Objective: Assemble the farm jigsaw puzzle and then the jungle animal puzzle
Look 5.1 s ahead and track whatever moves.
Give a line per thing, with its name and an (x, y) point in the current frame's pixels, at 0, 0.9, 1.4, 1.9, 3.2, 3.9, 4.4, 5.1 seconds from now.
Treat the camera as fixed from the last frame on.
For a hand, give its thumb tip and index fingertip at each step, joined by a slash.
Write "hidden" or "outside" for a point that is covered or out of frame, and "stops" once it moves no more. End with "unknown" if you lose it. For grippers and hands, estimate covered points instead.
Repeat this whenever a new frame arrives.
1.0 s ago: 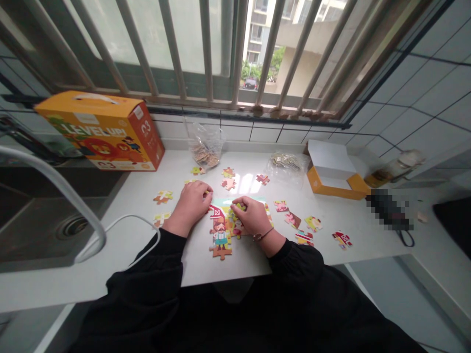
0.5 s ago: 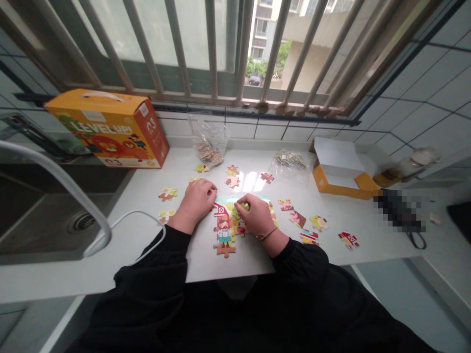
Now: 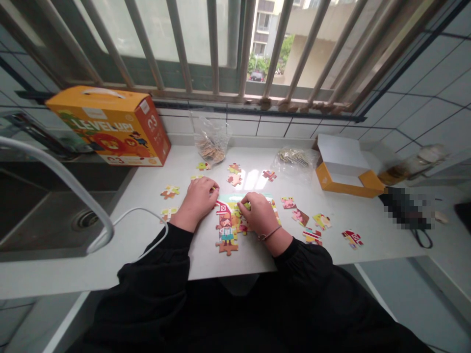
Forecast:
right hand: (240, 204)/(243, 206) (236, 206)/(240, 206) (239, 206)/(241, 209) (239, 206)/(241, 208) (267, 278)/(267, 283) unknown

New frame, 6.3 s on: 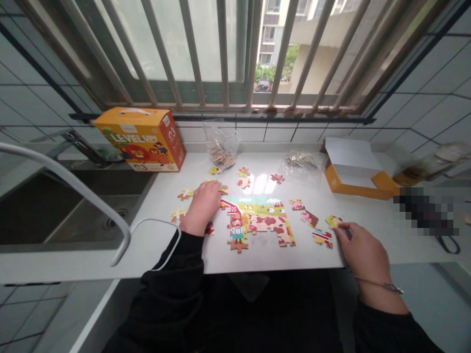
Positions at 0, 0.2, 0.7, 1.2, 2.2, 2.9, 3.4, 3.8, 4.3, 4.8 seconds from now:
brown and green puzzle piece: (222, 190) (223, 190) (226, 191) (240, 206) (216, 182) stops
corner puzzle piece with fence: hidden hidden hidden hidden (207, 183) (201, 186) (223, 203) (279, 245) (286, 253) (292, 251)
left hand: (217, 193)/(221, 187) (222, 192)/(222, 186) (225, 188)/(226, 184) (241, 207)/(242, 207) (206, 188)/(206, 177) (206, 192)/(201, 183) (223, 204)/(218, 195) (274, 245)/(262, 249) (284, 261)/(269, 262) (276, 263)/(276, 263)
right hand: (336, 228)/(338, 229) (336, 229)/(338, 229) (337, 229)/(337, 230) (336, 228)/(337, 229) (301, 229)/(300, 232) (324, 237)/(323, 238) (313, 242)/(311, 242) (279, 258)/(284, 237) (288, 268)/(287, 244) (298, 264)/(297, 256)

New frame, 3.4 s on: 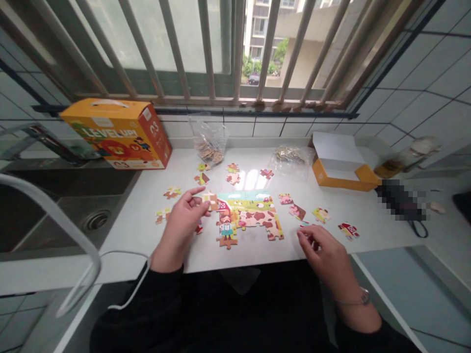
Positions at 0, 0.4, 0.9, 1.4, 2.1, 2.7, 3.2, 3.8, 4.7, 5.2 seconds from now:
corner puzzle piece with fence: (210, 201) (266, 240) (273, 247) (280, 244) (278, 243) (281, 243) (282, 244) (278, 243) stops
left hand: (210, 202)/(206, 192) (262, 241)/(251, 245) (272, 256)/(258, 257) (264, 257)/(265, 258) (268, 264)/(274, 254) (269, 268)/(277, 254) (273, 271)/(280, 249) (264, 261)/(269, 248) (188, 198)/(184, 188) (219, 185)/(216, 177)
right hand: (300, 235)/(298, 235) (267, 253)/(272, 232) (276, 262)/(275, 239) (286, 257)/(285, 250) (286, 255)/(283, 246) (288, 253)/(283, 246) (288, 253)/(285, 248) (286, 253)/(285, 252) stops

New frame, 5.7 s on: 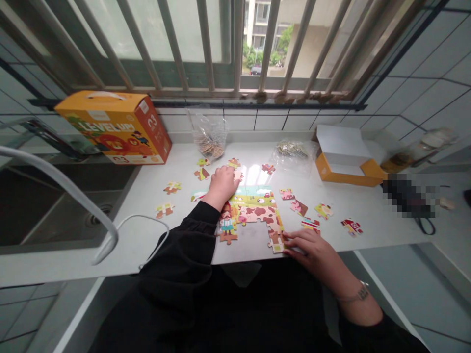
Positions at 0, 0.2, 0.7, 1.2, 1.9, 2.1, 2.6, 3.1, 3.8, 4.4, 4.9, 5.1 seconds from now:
lime green puzzle piece with pink edge: (204, 162) (204, 162) (204, 161) (207, 168) (236, 201) (247, 213) (281, 252) (259, 232) (256, 227) stops
left hand: (237, 180)/(234, 173) (230, 177)/(226, 170) (207, 165)/(201, 158) (207, 171)/(205, 167) (246, 239)/(250, 238) (243, 236)/(247, 236) (246, 238)/(249, 238) (249, 244)/(253, 241) (251, 241)/(255, 236) (246, 232)/(250, 234) (249, 232)/(253, 233) (250, 232)/(254, 231)
right hand: (287, 250)/(285, 248) (288, 249)/(286, 249) (287, 249)/(286, 248) (287, 250)/(285, 247) (265, 304)/(252, 297) (265, 310)/(257, 298) (283, 248)/(280, 241) (258, 228)/(251, 221) (268, 230)/(269, 228) (276, 230)/(268, 230) stops

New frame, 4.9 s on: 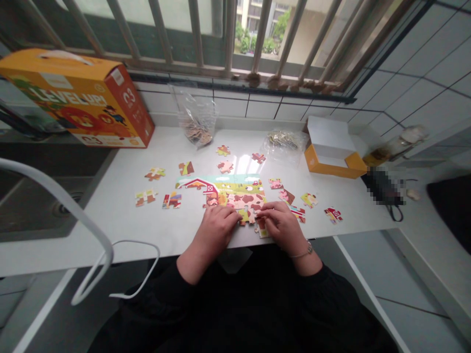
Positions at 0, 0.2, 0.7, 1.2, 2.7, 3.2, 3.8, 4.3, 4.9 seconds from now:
lime green puzzle piece with pink edge: (246, 217) (246, 215) (243, 218) (233, 218) (225, 215) stops
left hand: (236, 221)/(240, 221) (237, 220)/(241, 220) (233, 224)/(237, 224) (222, 225)/(228, 224) (221, 229)/(227, 219) (220, 231)/(225, 223) stops
right hand: (266, 217)/(257, 218) (266, 216)/(258, 219) (262, 221)/(253, 220) (259, 230)/(242, 220) (235, 238)/(224, 227) stops

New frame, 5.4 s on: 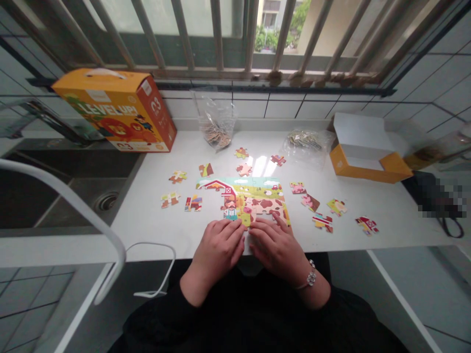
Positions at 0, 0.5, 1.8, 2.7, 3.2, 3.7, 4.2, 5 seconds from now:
edge puzzle piece with fence: (170, 200) (170, 200) (241, 223) (289, 231) (270, 239) (271, 238) (269, 237) (265, 238)
left hand: (241, 239)/(247, 228) (234, 232)/(239, 219) (241, 218)/(230, 219) (244, 238)/(248, 231) (260, 248)/(263, 236) (261, 245)/(267, 238) (261, 244)/(268, 238) (237, 223)/(243, 214)
right hand: (254, 244)/(246, 230) (255, 245)/(249, 227) (271, 240)/(272, 225) (290, 237)/(292, 224) (269, 247)/(270, 226) (280, 246)/(279, 236) (279, 253)/(269, 244) (276, 248)/(273, 247)

